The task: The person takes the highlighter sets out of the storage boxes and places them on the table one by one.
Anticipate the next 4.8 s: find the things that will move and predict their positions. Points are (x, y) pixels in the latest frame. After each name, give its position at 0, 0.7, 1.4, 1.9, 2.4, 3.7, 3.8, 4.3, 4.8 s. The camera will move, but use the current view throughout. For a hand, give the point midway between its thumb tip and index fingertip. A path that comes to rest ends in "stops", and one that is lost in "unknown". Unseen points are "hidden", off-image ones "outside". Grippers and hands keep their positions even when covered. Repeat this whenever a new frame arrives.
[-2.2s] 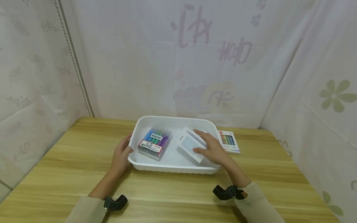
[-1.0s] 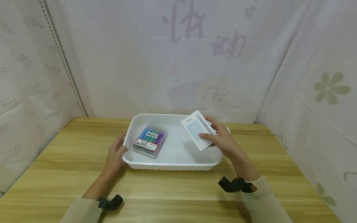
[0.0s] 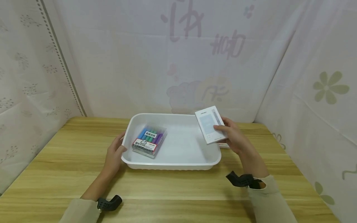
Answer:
white box with pale blue panel: (211, 125) (224, 122) (229, 123) (234, 123) (239, 125) (240, 134) (240, 134) (237, 134) (233, 134)
right hand: (222, 121) (235, 118) (242, 119) (247, 120) (252, 123) (254, 131) (253, 132) (250, 132) (246, 134)

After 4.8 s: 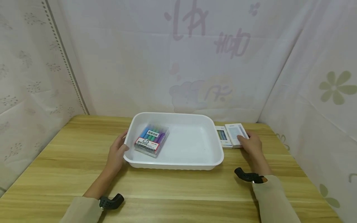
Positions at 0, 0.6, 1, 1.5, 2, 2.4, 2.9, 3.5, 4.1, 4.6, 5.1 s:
blue, green and purple highlighter set: (151, 139) (151, 139) (151, 139) (151, 139) (151, 139) (151, 139) (151, 139) (151, 139) (147, 140) (148, 140) (159, 139)
right hand: (249, 134) (247, 134) (248, 134) (248, 134) (243, 129) (226, 122) (198, 118) (177, 127) (166, 135) (166, 136) (171, 133)

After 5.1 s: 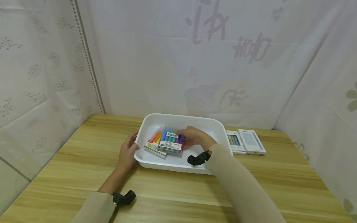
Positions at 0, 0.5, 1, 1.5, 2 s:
blue, green and purple highlighter set: (172, 140) (176, 138) (177, 137) (185, 134) (197, 127)
right hand: (184, 136) (188, 131) (190, 129) (198, 125) (211, 118)

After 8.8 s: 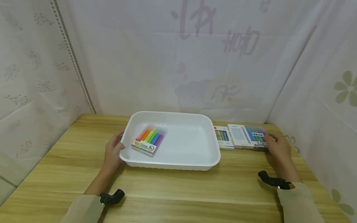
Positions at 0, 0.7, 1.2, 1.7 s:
right hand: (275, 133) (248, 118) (216, 112) (195, 113)

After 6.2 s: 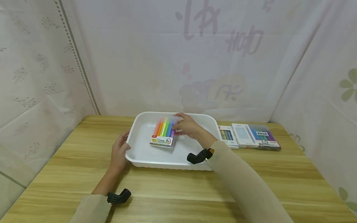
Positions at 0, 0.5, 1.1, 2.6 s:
rainbow highlighter set: (164, 131) (170, 131) (176, 130) (199, 124)
right hand: (179, 122) (187, 121) (190, 118) (213, 116)

